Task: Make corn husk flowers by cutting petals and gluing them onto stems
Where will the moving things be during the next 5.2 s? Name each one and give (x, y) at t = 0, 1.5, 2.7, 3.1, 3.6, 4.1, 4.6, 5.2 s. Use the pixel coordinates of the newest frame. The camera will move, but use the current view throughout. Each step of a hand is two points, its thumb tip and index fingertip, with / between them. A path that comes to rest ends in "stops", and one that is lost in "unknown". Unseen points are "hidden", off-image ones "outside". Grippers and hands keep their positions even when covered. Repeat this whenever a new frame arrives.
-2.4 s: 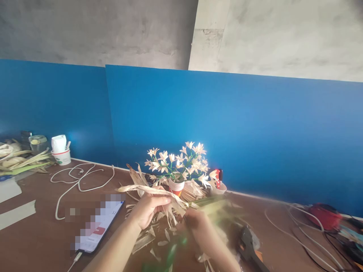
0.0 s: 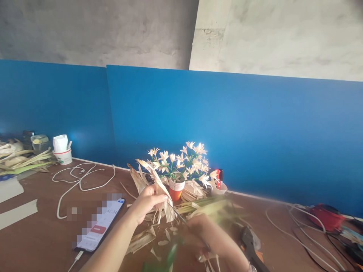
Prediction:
long dried corn husk: (157, 182) (141, 176) (142, 177) (142, 178) (143, 176) (145, 177) (146, 176) (148, 177)
scissors: (185, 222) (182, 216) (180, 214) (180, 213) (179, 215) (179, 216) (179, 218) (178, 221)
left hand: (168, 197)/(166, 196) (159, 179)/(155, 181) (165, 183)/(160, 184) (164, 183)/(162, 184) (165, 183)/(161, 184) (166, 185)/(163, 186) (166, 186)/(164, 189) (165, 189)/(162, 191)
right hand: (186, 242)/(186, 241) (170, 224)/(173, 218) (170, 221)/(173, 223) (170, 219)/(175, 228) (169, 225)/(173, 231) (170, 227)/(172, 229) (170, 234)/(173, 233) (173, 243)/(175, 240)

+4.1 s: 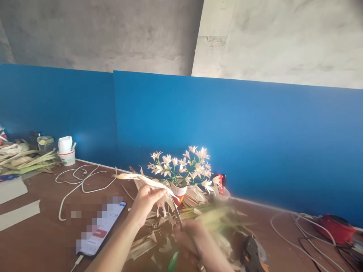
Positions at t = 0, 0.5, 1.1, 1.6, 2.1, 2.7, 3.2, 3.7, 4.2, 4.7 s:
long dried corn husk: (147, 181) (148, 180) (150, 181) (152, 182) (151, 182) (149, 181) (147, 185) (147, 187) (152, 192) (148, 186)
scissors: (181, 222) (181, 225) (180, 228) (180, 231) (181, 230) (181, 227) (182, 226) (183, 225) (185, 222) (184, 222)
left hand: (168, 190)/(166, 190) (169, 191)/(167, 194) (168, 194)/(164, 196) (169, 195)/(168, 195) (168, 193)/(166, 192) (167, 192)/(165, 190) (169, 192)/(169, 192) (171, 191)/(169, 190) (172, 191)/(171, 190) (173, 192)/(174, 196)
right hand: (172, 233)/(174, 236) (172, 241)/(175, 240) (175, 251)/(177, 247) (172, 257)/(173, 248) (173, 250)/(174, 250) (174, 243)/(181, 252) (179, 243)/(179, 247) (175, 239)/(179, 244) (175, 230)/(180, 235) (172, 233)/(178, 235)

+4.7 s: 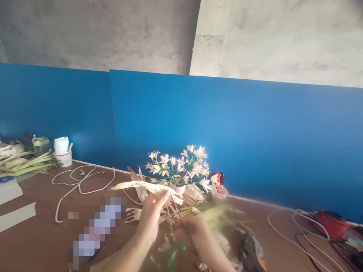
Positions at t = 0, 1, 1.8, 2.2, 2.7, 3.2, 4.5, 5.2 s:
long dried corn husk: (146, 186) (151, 176) (158, 180) (159, 180) (145, 176) (144, 187) (141, 179) (127, 253)
scissors: (182, 221) (183, 225) (182, 228) (183, 229) (181, 226) (180, 222) (182, 222) hidden
left hand: (171, 191)/(172, 195) (166, 190)/(164, 190) (170, 200)/(168, 199) (171, 201)/(168, 200) (163, 186)/(159, 189) (168, 190)/(165, 198) (165, 187)/(163, 190) (127, 243)/(136, 232)
right hand: (170, 232)/(176, 234) (181, 242)/(182, 244) (181, 248)/(181, 249) (181, 248)/(182, 249) (177, 245)/(180, 247) (175, 236)/(174, 237) (176, 236)/(179, 227) (192, 258)/(193, 255)

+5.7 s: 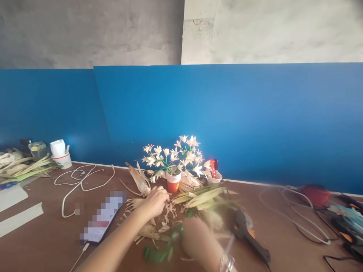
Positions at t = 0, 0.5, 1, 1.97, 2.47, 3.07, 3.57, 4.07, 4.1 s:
thin wooden stick: hidden hidden hidden hidden hidden hidden (170, 191) (176, 198) (176, 198)
small cut husk petal piece: hidden hidden hidden (175, 202) (177, 202) (164, 180) (176, 194) (172, 195) (172, 195)
left hand: (163, 201)/(169, 205) (163, 229)/(165, 232) (167, 206)/(169, 212) (175, 200)/(174, 203) (174, 199)/(178, 203) (164, 182)/(166, 186) (177, 194)/(174, 202) (179, 203)/(179, 211) (179, 203)/(179, 210)

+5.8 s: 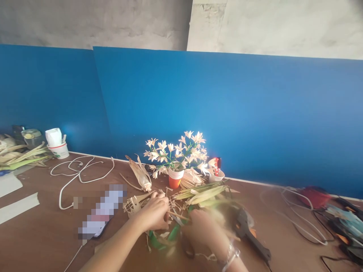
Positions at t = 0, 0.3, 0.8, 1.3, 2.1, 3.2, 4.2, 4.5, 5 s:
thin wooden stick: (180, 217) (181, 213) (189, 192) (174, 192) (177, 187) (168, 207) (170, 204) (166, 212) (165, 211)
left hand: (167, 225)/(165, 226) (166, 218)/(168, 221) (177, 207)/(175, 210) (174, 195)/(175, 199) (166, 204)/(164, 212) (161, 222)/(162, 223) (159, 220)/(163, 224) (157, 221)/(162, 227) (159, 224)/(162, 230)
right hand: (186, 227)/(190, 234) (185, 218)/(189, 224) (179, 204)/(181, 211) (178, 200)/(173, 191) (186, 204)/(178, 191) (178, 212)/(176, 217) (180, 215)/(175, 218) (175, 226)/(173, 226) (176, 223)/(173, 226)

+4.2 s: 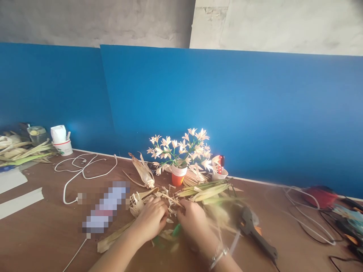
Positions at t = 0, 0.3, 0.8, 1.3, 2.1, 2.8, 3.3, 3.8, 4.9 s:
thin wooden stick: (173, 201) (169, 209) (168, 208) (170, 198) (171, 200) (169, 210) (178, 198) (174, 193) (179, 185)
left hand: (163, 216)/(167, 221) (160, 217)/(166, 224) (163, 220)/(165, 226) (166, 198)/(168, 203) (169, 202)/(167, 208) (165, 214)/(167, 218) (166, 211)/(172, 209) (172, 199)/(173, 204) (166, 198)/(167, 205)
right hand: (183, 212)/(179, 215) (179, 223)/(176, 223) (179, 220)/(177, 223) (180, 199)/(174, 193) (187, 210)/(173, 192) (179, 233)/(176, 233) (179, 215)/(188, 216) (180, 200)/(174, 196) (188, 195)/(181, 189)

